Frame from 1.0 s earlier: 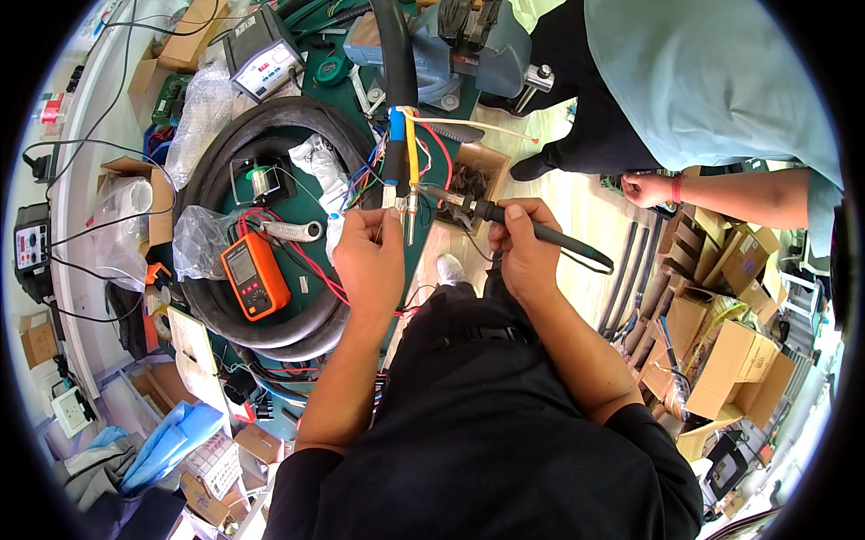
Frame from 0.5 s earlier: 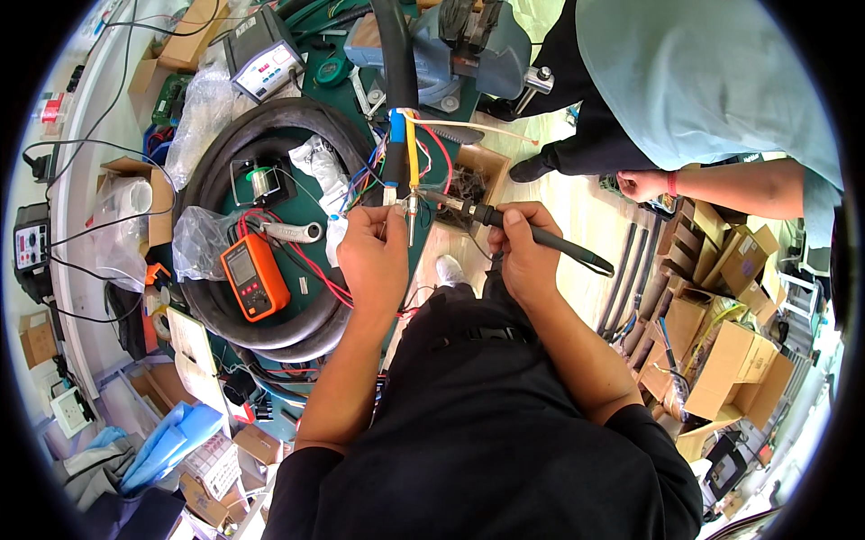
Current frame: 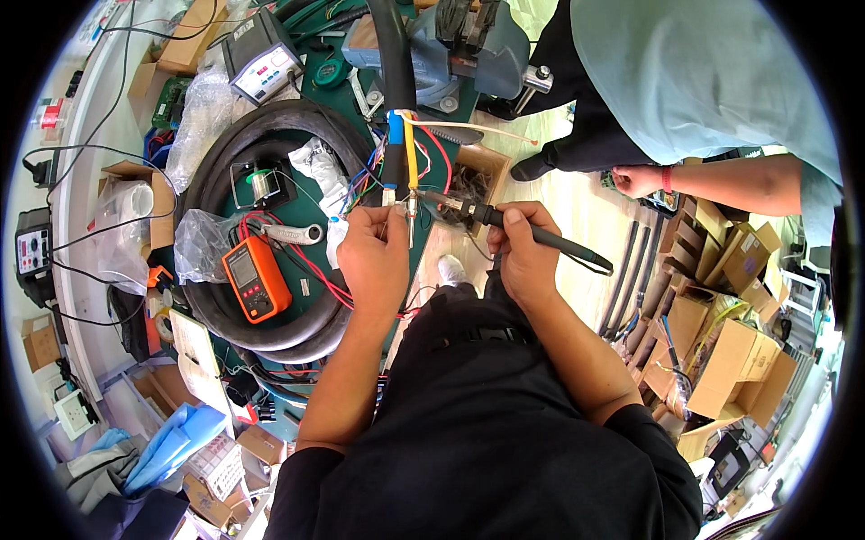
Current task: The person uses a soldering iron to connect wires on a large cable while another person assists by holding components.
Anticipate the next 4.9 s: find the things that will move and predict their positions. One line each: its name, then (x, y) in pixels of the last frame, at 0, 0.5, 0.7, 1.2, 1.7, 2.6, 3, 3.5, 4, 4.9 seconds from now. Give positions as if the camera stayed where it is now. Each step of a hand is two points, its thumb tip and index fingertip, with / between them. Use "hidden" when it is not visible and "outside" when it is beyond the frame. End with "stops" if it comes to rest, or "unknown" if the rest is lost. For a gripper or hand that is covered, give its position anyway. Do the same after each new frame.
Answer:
black-handled soldering iron: (506, 221) (504, 225) (503, 226) (503, 229) (506, 227) (503, 227) (497, 238) (498, 237) (546, 223) (583, 150)
thin silver solder wire: (403, 204) (403, 203) (404, 201) (405, 202) (404, 203) (403, 207) (403, 206) (399, 223) (422, 242) (426, 211)
left hand: (396, 210)/(389, 219) (398, 209)/(392, 218) (400, 207)/(392, 215) (401, 209)/(392, 219) (400, 208)/(392, 219) (402, 213)/(392, 221) (400, 213)/(394, 222) (398, 230)/(387, 242) (439, 253)/(415, 224) (451, 242)/(447, 227)
right hand: (509, 211)/(499, 211) (504, 216)/(498, 214) (503, 218)/(497, 216) (503, 220)/(497, 218) (512, 218)/(503, 219) (504, 218)/(499, 216) (498, 231)/(494, 227) (498, 230)/(495, 224) (554, 221)/(549, 213) (601, 147)/(583, 142)

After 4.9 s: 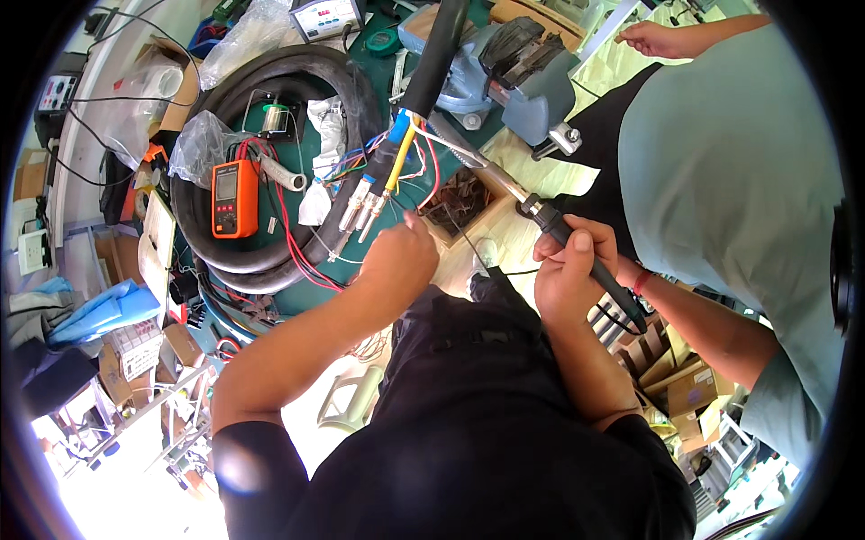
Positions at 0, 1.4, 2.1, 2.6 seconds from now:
black-handled soldering iron: (560, 229) (524, 312) (481, 312) (480, 306)
left hand: (408, 248)/(412, 233) (439, 83)/(432, 74) (461, 76)/(443, 72) (456, 72)/(446, 66)
right hand: (578, 237)/(566, 221) (536, 328)/(538, 304) (490, 323)/(493, 306) (489, 310)/(489, 296)

